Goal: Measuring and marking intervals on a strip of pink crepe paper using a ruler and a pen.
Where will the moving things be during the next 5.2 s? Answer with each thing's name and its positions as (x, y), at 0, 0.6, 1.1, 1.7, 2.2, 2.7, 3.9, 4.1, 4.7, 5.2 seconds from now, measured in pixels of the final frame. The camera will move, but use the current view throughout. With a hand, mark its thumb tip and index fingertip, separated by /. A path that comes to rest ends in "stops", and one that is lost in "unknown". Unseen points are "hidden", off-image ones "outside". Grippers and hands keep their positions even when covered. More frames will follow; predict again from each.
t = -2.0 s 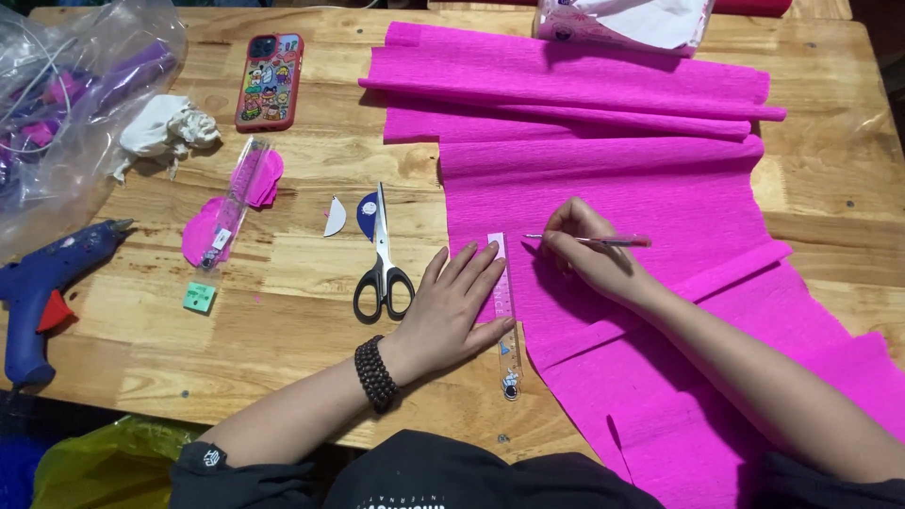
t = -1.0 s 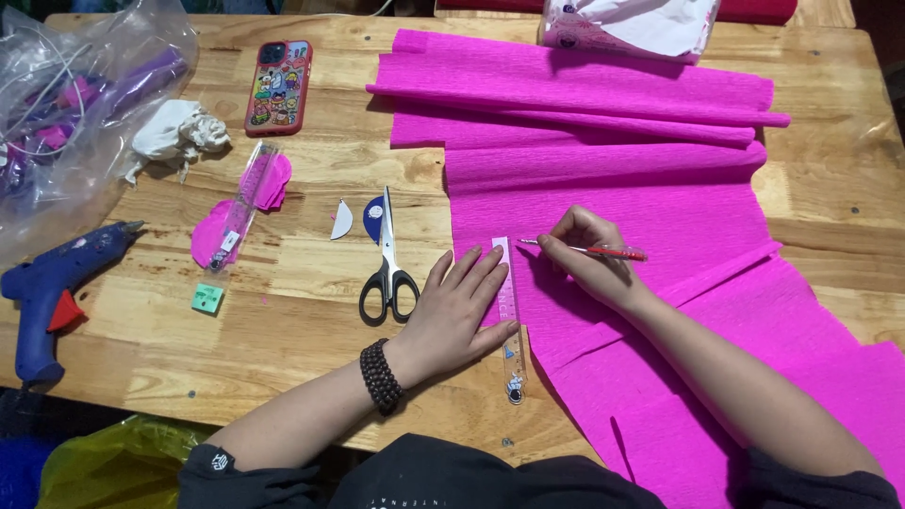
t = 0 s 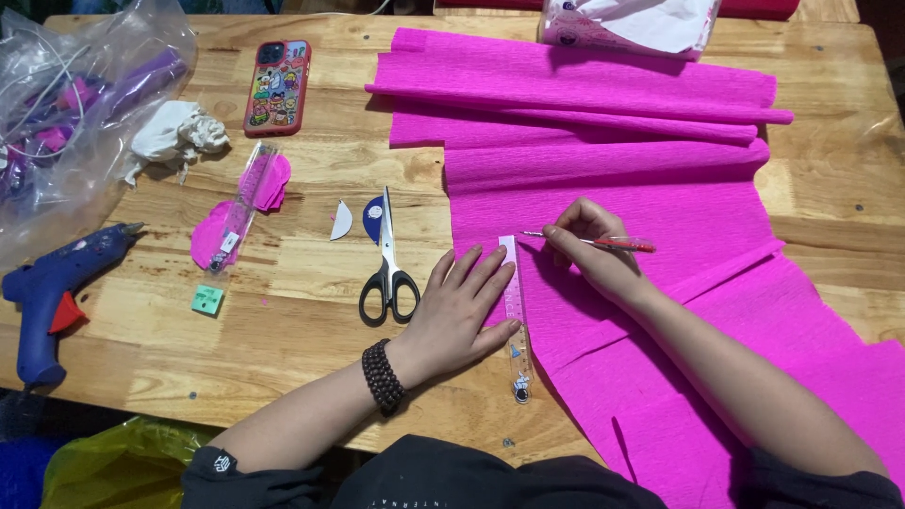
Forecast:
clear ruler with astronaut decoration: (515, 318) (513, 319) (471, 254) (507, 258) (505, 261) (505, 262) (513, 262) stops
red pen: (593, 242) (592, 241) (603, 239) (575, 257) (562, 259) (560, 264) (576, 259) (587, 256) stops
left hand: (518, 326)/(512, 268) (518, 327)/(508, 268) (468, 269)/(437, 228) (518, 351)/(490, 280) (522, 360)/(488, 279) (519, 356)/(474, 275) (516, 348)/(474, 275) stops
right hand: (543, 231)/(551, 235) (544, 232)/(551, 234) (563, 204)/(547, 208) (545, 235)/(544, 226) (533, 245)/(537, 230) (526, 252)/(532, 237) (538, 240)/(532, 227) (548, 233)/(546, 240) (550, 231)/(549, 244) (543, 233)/(556, 255)

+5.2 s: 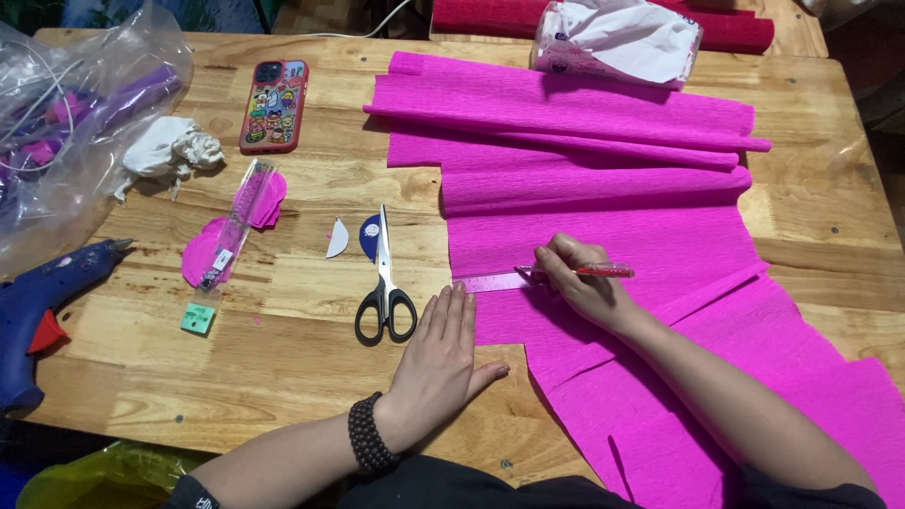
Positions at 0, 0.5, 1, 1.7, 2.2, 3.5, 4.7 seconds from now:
clear ruler with astronaut decoration: (509, 281) (508, 281) (509, 281) (509, 281) (510, 279) (469, 302) (510, 329)
red pen: (577, 271) (576, 267) (579, 262) (578, 262) (576, 260) (561, 279) (579, 264)
left hand: (510, 368)/(471, 294) (510, 368)/(471, 295) (509, 367)/(472, 296) (511, 367)/(473, 296) (510, 366)/(473, 295) (486, 314)/(439, 282) (520, 346)/(506, 277)
right hand: (539, 254)/(551, 275) (538, 249)/(546, 273) (540, 246)/(550, 271) (541, 246)/(547, 268) (540, 241)/(541, 264) (526, 300)/(519, 257) (544, 259)/(539, 259)

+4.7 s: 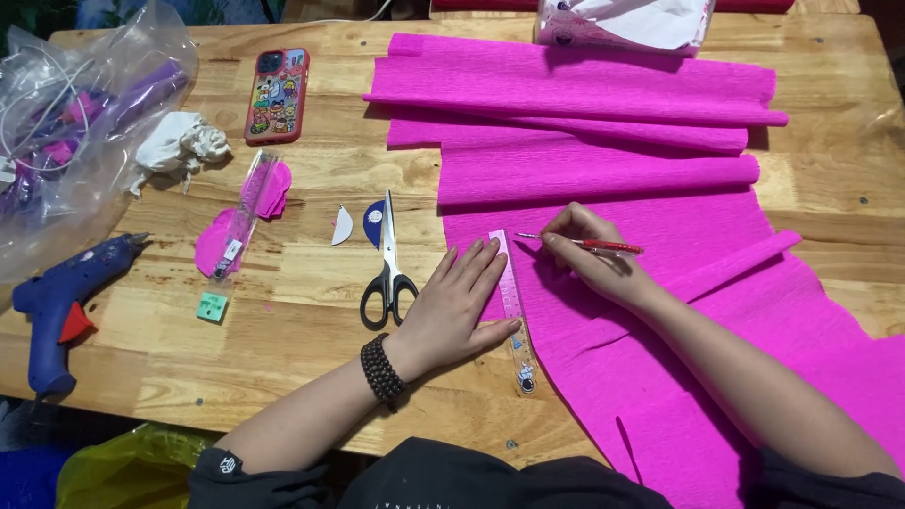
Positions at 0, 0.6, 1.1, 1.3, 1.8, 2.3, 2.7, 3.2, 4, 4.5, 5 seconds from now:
large pink crepe paper sheet: (615, 216) (615, 216) (615, 216) (615, 216) (615, 216) (615, 216) (615, 216) (615, 216) (612, 236) (602, 244) (607, 223)
clear ruler with astronaut decoration: (511, 311) (511, 312) (510, 313) (510, 313) (510, 311) (509, 313) (510, 313) (509, 312) (480, 310) (487, 309) (473, 256)
red pen: (581, 243) (570, 253) (562, 270) (563, 278) (574, 322) (574, 252) (564, 257) (576, 304) (588, 301) (579, 326) (716, 399)
left hand: (521, 328)/(506, 259) (517, 328)/(505, 257) (517, 328)/(505, 259) (516, 329)/(504, 259) (515, 329)/(505, 260) (516, 329)/(504, 261) (518, 329)/(504, 260) (517, 330)/(503, 261) (490, 325)/(474, 257) (491, 323)/(487, 251) (477, 260)/(464, 196)
right hand: (545, 240)/(541, 240) (536, 251)/(538, 246) (526, 260)/(533, 261) (525, 271)/(534, 270) (525, 309)/(548, 322) (540, 234)/(536, 245) (526, 242)/(529, 253) (536, 287)/(550, 313) (545, 335)/(555, 269) (540, 369)/(545, 292) (670, 425)/(673, 351)

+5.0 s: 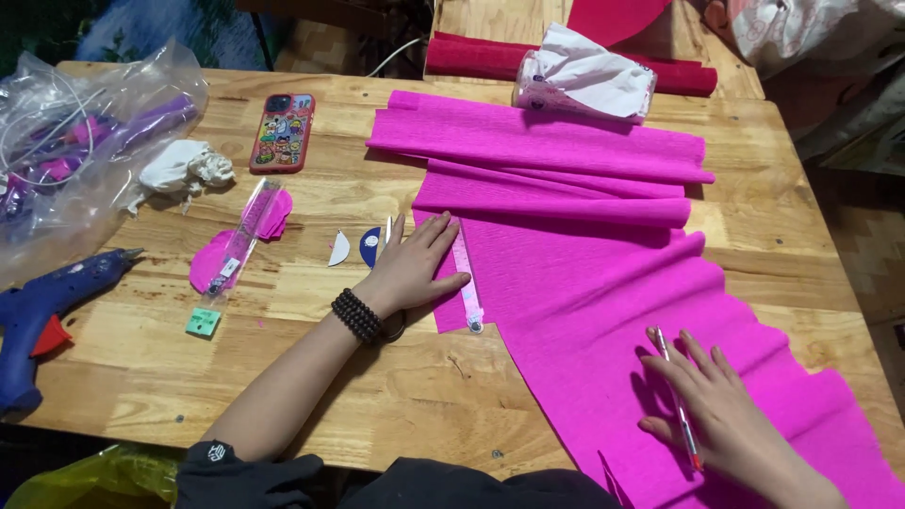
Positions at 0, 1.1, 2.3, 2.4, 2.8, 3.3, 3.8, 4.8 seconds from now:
large pink crepe paper sheet: (580, 250) (589, 241) (574, 250) (575, 258) (573, 264) (569, 263) (570, 235) (585, 220)
clear ruler with astronaut decoration: (465, 274) (481, 244) (433, 365) (422, 369) (409, 385) (515, 356) (482, 235) hidden
red pen: (677, 400) (592, 282) (574, 309) (567, 324) (563, 342) (565, 317) (548, 242) (693, 194)
left hand: (469, 278)/(458, 222) (487, 240)/(477, 198) (424, 468)/(441, 394) (406, 459)/(431, 402) (369, 444)/(395, 415) (524, 339)/(506, 296) (491, 224)/(471, 188) (488, 228)/(535, 206)
right hand: (640, 427)/(639, 359) (568, 354)/(565, 263) (553, 380)/(552, 276) (559, 402)/(561, 276) (547, 421)/(549, 304) (565, 376)/(565, 294) (525, 297)/(551, 230) (669, 186)/(682, 181)

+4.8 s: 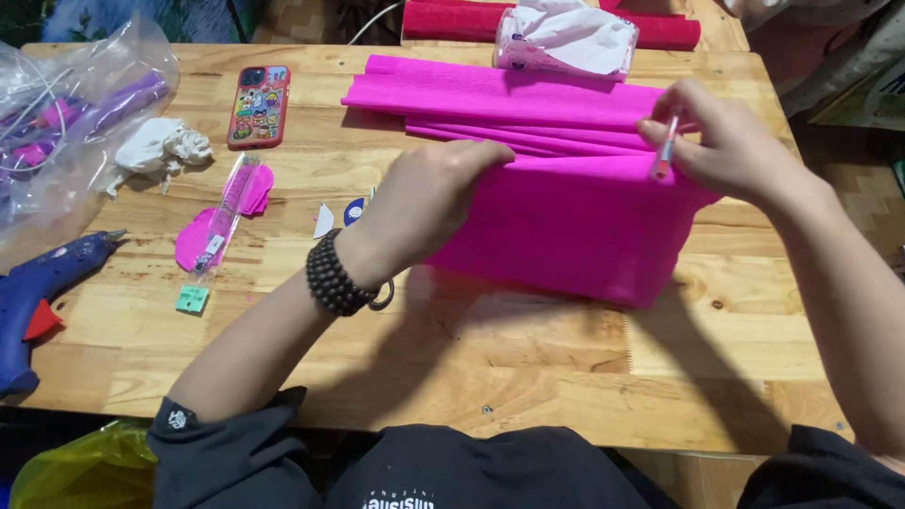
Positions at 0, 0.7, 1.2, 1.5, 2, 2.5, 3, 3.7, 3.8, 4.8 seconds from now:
large pink crepe paper sheet: (563, 173) (538, 208) (533, 207) (526, 224) (533, 236) (540, 233) stops
clear ruler with astronaut decoration: hidden (437, 191) (437, 191) (437, 191) (443, 257) (485, 239) stops
red pen: (667, 139) (595, 330) (624, 311) (623, 403) (575, 324) (527, 236) (554, 198) stops
left hand: (462, 182)/(507, 156) (452, 326)/(468, 254) (450, 274)/(448, 271) (439, 382)/(431, 360) (464, 265)/(455, 221) (490, 260)/(494, 211) (490, 259)/(493, 207) (487, 262)/(495, 213) stops
right hand: (643, 132)/(657, 127) (570, 361)/(568, 288) (613, 314)/(609, 296) (584, 422)/(587, 380) (550, 349)/(563, 306) (511, 244)/(514, 217) (525, 205)/(522, 207) (520, 213)/(524, 212) (517, 213)/(522, 216) (522, 205)/(520, 215)

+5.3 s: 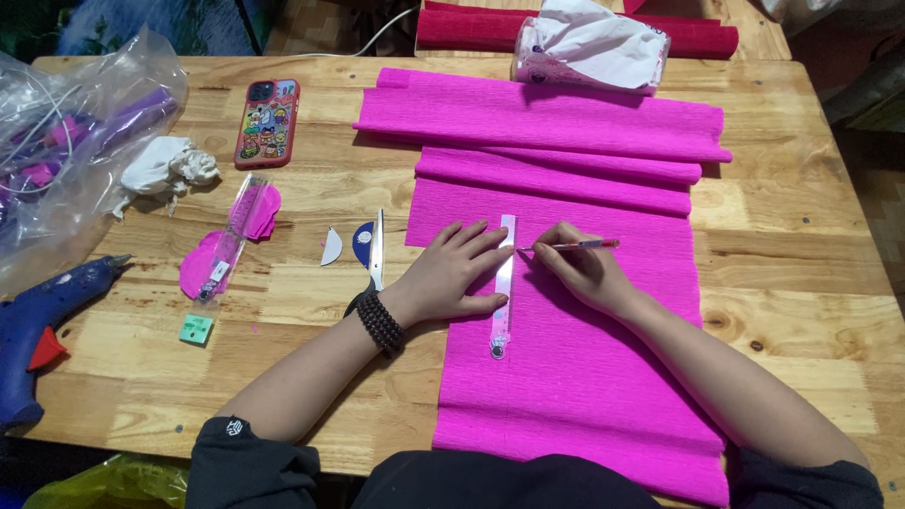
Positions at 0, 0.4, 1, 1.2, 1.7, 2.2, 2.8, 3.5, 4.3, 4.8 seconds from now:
clear ruler with astronaut decoration: (503, 286) (504, 285) (504, 286) (503, 286) (503, 285) (504, 285) (503, 286) (498, 281) (455, 241) (473, 250)
red pen: (571, 246) (563, 263) (565, 295) (567, 274) (569, 231) (561, 253) (561, 257) (588, 228) (566, 242) (564, 248)
left hand: (505, 300)/(515, 248) (504, 300)/(515, 249) (505, 301)/(515, 250) (505, 300)/(513, 251) (505, 301)/(512, 251) (505, 301)/(513, 251) (504, 301)/(514, 249) (499, 293)/(507, 245) (451, 241)/(450, 204) (475, 263)/(487, 229)
right hand: (537, 248)/(533, 251) (534, 260)/(531, 260) (528, 294)/(534, 301) (533, 284)/(536, 294) (534, 234)/(532, 249) (528, 250)/(526, 254) (533, 255)/(528, 258) (559, 224)/(550, 234) (537, 250)/(544, 215) (532, 262)/(541, 224)

